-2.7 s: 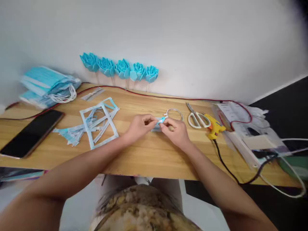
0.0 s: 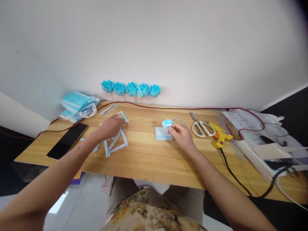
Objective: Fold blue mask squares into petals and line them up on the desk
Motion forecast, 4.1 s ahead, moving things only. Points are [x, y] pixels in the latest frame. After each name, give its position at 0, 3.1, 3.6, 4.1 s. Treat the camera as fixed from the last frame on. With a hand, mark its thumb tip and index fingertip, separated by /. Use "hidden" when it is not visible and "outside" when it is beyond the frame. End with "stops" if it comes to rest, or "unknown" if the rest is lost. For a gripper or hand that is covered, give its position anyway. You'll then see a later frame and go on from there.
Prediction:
folded blue mask petal: [167, 123] [148, 115] [144, 118] [144, 118]
left hand: [118, 127]/[124, 130] [131, 141]/[147, 138] unknown
right hand: [168, 128]/[170, 133] [150, 110]/[151, 115] [155, 110]/[153, 109] [179, 130]/[177, 128]

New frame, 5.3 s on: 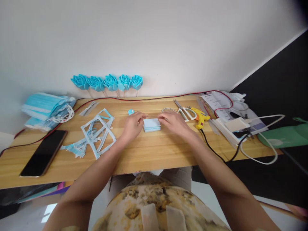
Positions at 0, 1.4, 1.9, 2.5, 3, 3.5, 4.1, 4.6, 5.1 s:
blue and white mask square: [152, 123] [145, 117] [145, 115] [147, 116] [146, 115] [146, 115] [148, 117] stops
left hand: [141, 119]/[148, 118] [146, 116]/[148, 114] [145, 115]/[147, 110] [148, 118]/[150, 111] [149, 117]/[148, 110] [150, 120]/[148, 110] [149, 120]/[148, 111] [147, 116]/[144, 106] [148, 117]/[145, 125]
right hand: [160, 119]/[158, 119] [155, 118]/[150, 116] [156, 117]/[152, 114] [154, 118]/[154, 118] [154, 118]/[155, 118] [153, 118]/[154, 118] [153, 119]/[152, 108] [151, 122]/[149, 112] [151, 121]/[149, 112]

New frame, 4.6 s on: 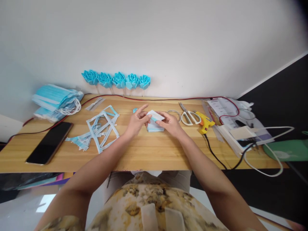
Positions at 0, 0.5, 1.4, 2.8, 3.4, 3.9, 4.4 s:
left hand: [153, 116]/[150, 106] [154, 117]/[150, 125] [152, 116]/[150, 123] [156, 119]/[151, 124] [153, 116]/[151, 120] stops
right hand: [156, 122]/[154, 112] [156, 121]/[154, 112] [158, 121]/[154, 122] [157, 119]/[156, 111] [157, 120]/[156, 117] stops

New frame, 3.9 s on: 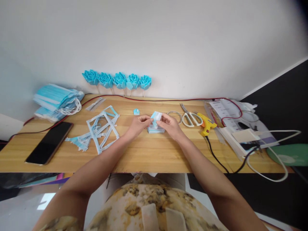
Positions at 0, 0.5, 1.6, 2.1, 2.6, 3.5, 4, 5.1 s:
blue and white mask square: [156, 118] [156, 119] [152, 113] [155, 115] [151, 116] stops
left hand: [156, 119]/[152, 123] [154, 118]/[153, 122] [153, 116]/[150, 116] [152, 115]/[153, 116] [151, 116]/[151, 114] [149, 112]/[151, 116] [153, 117]/[154, 117] [153, 118]/[154, 116]
right hand: [156, 122]/[155, 117] [156, 123]/[154, 118] [153, 124]/[154, 117] [160, 121]/[155, 121] [159, 122]/[154, 117] [156, 123]/[155, 120] [157, 120]/[157, 123] [159, 122]/[152, 116]

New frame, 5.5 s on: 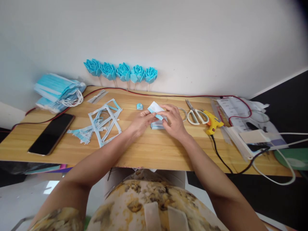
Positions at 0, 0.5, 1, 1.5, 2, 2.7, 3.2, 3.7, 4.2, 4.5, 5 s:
blue and white mask square: [156, 110] [157, 110] [159, 111] [159, 111] [159, 112] [156, 109] [157, 111] [157, 110] [159, 111] [159, 111] [162, 113]
left hand: [157, 113]/[159, 113] [158, 113]/[160, 111] [160, 115]/[163, 112] [160, 112]/[162, 111] [156, 110]/[158, 113] [157, 111]/[157, 115] [158, 113]/[156, 118] [159, 114]/[158, 120] [160, 115]/[159, 120] [160, 115]/[158, 119] [160, 114]/[158, 118]
right hand: [164, 118]/[157, 113] [164, 114]/[166, 103] [161, 118]/[163, 104] [159, 119]/[161, 106] [160, 120]/[161, 106] [166, 116]/[166, 102] [162, 119]/[158, 120] [163, 117]/[163, 116] [163, 116]/[164, 108] [162, 117]/[162, 106] [161, 119]/[161, 107]

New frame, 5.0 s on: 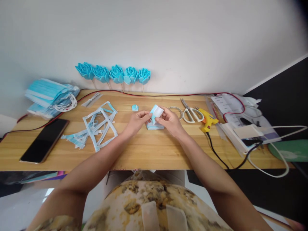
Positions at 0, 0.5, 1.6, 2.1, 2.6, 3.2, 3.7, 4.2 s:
blue and white mask square: [156, 113] [157, 118] [155, 122] stops
right hand: [156, 119]/[155, 107] [159, 115]/[156, 113] [157, 118]/[156, 116] [159, 118]/[155, 119] [157, 118]/[154, 117] [158, 115]/[156, 120] [156, 119]/[156, 123] [154, 120]/[157, 126]

